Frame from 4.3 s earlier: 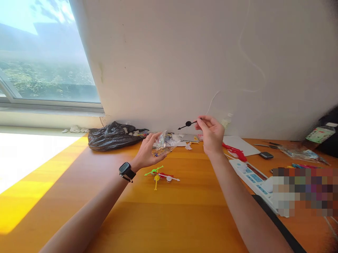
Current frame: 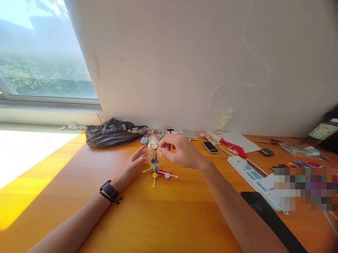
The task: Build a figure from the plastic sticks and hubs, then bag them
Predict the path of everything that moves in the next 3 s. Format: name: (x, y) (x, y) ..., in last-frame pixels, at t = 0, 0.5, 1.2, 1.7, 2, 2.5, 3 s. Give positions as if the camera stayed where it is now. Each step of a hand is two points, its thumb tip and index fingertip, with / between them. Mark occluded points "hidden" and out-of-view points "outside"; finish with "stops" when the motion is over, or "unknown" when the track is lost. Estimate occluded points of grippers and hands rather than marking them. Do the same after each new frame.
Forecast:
clear plastic zip bag: (155, 151) (155, 150) (155, 151) (141, 153) (136, 151) stops
black plastic stick with hub: (156, 162) (157, 157) (157, 158) (141, 163) (138, 159) stops
green plastic stick with hub: (152, 169) (152, 169) (152, 169) (152, 169) (152, 169) (152, 168) (163, 145)
left hand: (143, 157)/(147, 145) (139, 152)/(133, 142) (147, 160)/(138, 141) (151, 166)/(141, 141) (148, 162)/(139, 142) (147, 161)/(138, 145) (145, 160)/(135, 143)
right hand: (164, 148)/(162, 151) (162, 147)/(161, 150) (159, 149)/(159, 153) (150, 155)/(148, 157) (161, 143)/(157, 140) (157, 163)/(161, 165) (169, 138)/(170, 142)

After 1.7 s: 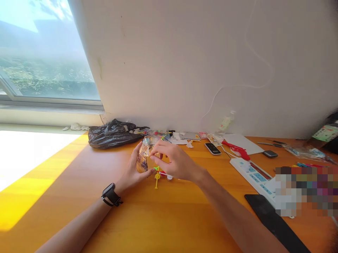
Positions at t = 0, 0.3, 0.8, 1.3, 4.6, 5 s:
clear plastic zip bag: (145, 154) (139, 152) (138, 152) (137, 152) (136, 148) (139, 151)
green plastic stick with hub: (156, 169) (156, 169) (154, 169) (166, 147) (137, 156) (138, 158)
left hand: (154, 168)/(144, 142) (151, 163)/(142, 143) (150, 163)/(140, 146) (148, 161)/(137, 144) (145, 158)/(143, 149) (145, 160)/(143, 152)
right hand: (154, 157)/(152, 159) (164, 145)/(160, 141) (160, 165)/(164, 166) (171, 139)/(173, 143) (158, 165)/(155, 165) unknown

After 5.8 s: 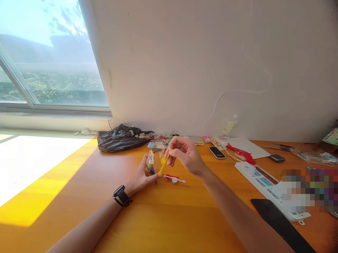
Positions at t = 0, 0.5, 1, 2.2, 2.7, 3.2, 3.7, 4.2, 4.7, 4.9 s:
clear plastic zip bag: (151, 164) (153, 165) (151, 164) (165, 163) (167, 165) (162, 172) (148, 149) (150, 156) (158, 162) (158, 162)
green plastic stick with hub: (149, 167) (150, 168) (150, 168) (160, 168) (166, 168) (161, 174) (147, 158) (149, 160) (157, 165) (158, 167)
yellow plastic stick with hub: (164, 162) (157, 165) hidden (169, 170) (173, 173) (169, 179) (154, 158) (156, 160) (163, 168) (165, 169)
red plastic stick with hub: (168, 176) (168, 176) (168, 176) (168, 176) (168, 176) (168, 176) (168, 176) (168, 169) (174, 136) (168, 144)
right hand: (169, 151)/(172, 153) (161, 158)/(162, 162) (154, 169)/(158, 167) (167, 152)/(171, 154) (168, 150)/(171, 155) (160, 157)/(161, 157) (175, 176)/(178, 176) (173, 172)/(175, 172) (182, 135)/(179, 139) (176, 141)/(173, 146)

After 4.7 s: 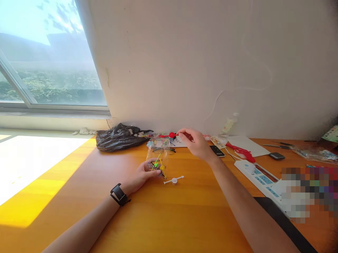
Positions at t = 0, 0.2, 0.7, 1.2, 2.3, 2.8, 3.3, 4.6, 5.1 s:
clear plastic zip bag: (157, 161) (157, 162) (159, 165) (156, 160) (158, 163) (159, 165) (160, 166) (179, 177) (176, 178)
green plastic stick with hub: (156, 164) (157, 166) (159, 168) (156, 164) (158, 167) (159, 169) (160, 170) (177, 180) (172, 181)
yellow plastic stick with hub: (162, 167) (164, 169) (165, 171) (162, 167) (164, 170) (165, 172) (166, 173) (184, 182) (179, 184)
red plastic stick with hub: (172, 135) (167, 143) (158, 160) (150, 163) (151, 166) (152, 167) (153, 169) (170, 177) (168, 177)
white plastic stick with hub: (174, 181) (174, 181) (174, 181) (174, 181) (176, 147) (169, 145) (167, 163) (177, 174) (176, 176)
left hand: (161, 171)/(163, 162) (163, 173)/(164, 163) (165, 176)/(167, 164) (163, 170)/(163, 162) (164, 173)/(164, 166) (166, 177)/(166, 168) (167, 178)/(167, 169) (172, 179)/(176, 171) (173, 165)/(172, 172)
right hand: (181, 134)/(178, 138) (174, 140)/(172, 145) (163, 153)/(159, 156) (164, 154)/(166, 155) (178, 142)/(177, 140) (169, 145)/(168, 148) (169, 153)/(172, 160) (185, 163)/(184, 163) (184, 170)/(183, 173)

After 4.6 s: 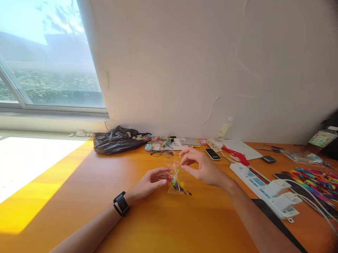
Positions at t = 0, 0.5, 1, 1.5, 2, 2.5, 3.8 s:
clear plastic zip bag: (177, 179) (174, 180) (176, 183) (177, 178) (175, 187) (174, 179) (175, 192)
green plastic stick with hub: (175, 183) (170, 184) (176, 185) (175, 188) (173, 191) hidden (173, 198)
yellow plastic stick with hub: (182, 185) (177, 187) (182, 186) (182, 182) (181, 193) (179, 184) (181, 197)
red plastic stick with hub: (169, 179) (166, 179) (171, 183) (170, 180) (167, 186) (168, 178) (168, 192)
white plastic stick with hub: (176, 176) (174, 179) (178, 182) (176, 178) (177, 187) (175, 179) (177, 194)
left hand: (170, 182)/(174, 174) (171, 168)/(170, 174) (170, 172)/(171, 168) (172, 173)/(173, 175) (171, 173)/(169, 174) (166, 170)/(168, 173) (167, 173)/(168, 173)
right hand: (183, 166)/(182, 166) (182, 172)/(181, 176) (184, 172)/(180, 172) (185, 172)/(184, 173) (183, 174)/(182, 174) (185, 172)/(184, 175) (186, 175)/(181, 172)

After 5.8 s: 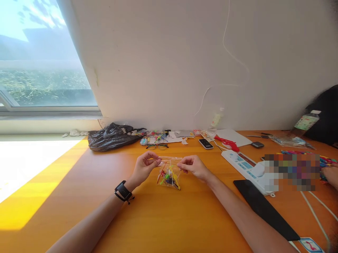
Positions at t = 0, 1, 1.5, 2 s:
left hand: (160, 161)/(157, 158) (164, 162)/(164, 169) (165, 161)/(164, 169) (169, 167)/(167, 169)
right hand: (177, 164)/(180, 168) (177, 163)/(178, 167) (179, 162)/(180, 166) (171, 169)/(174, 171)

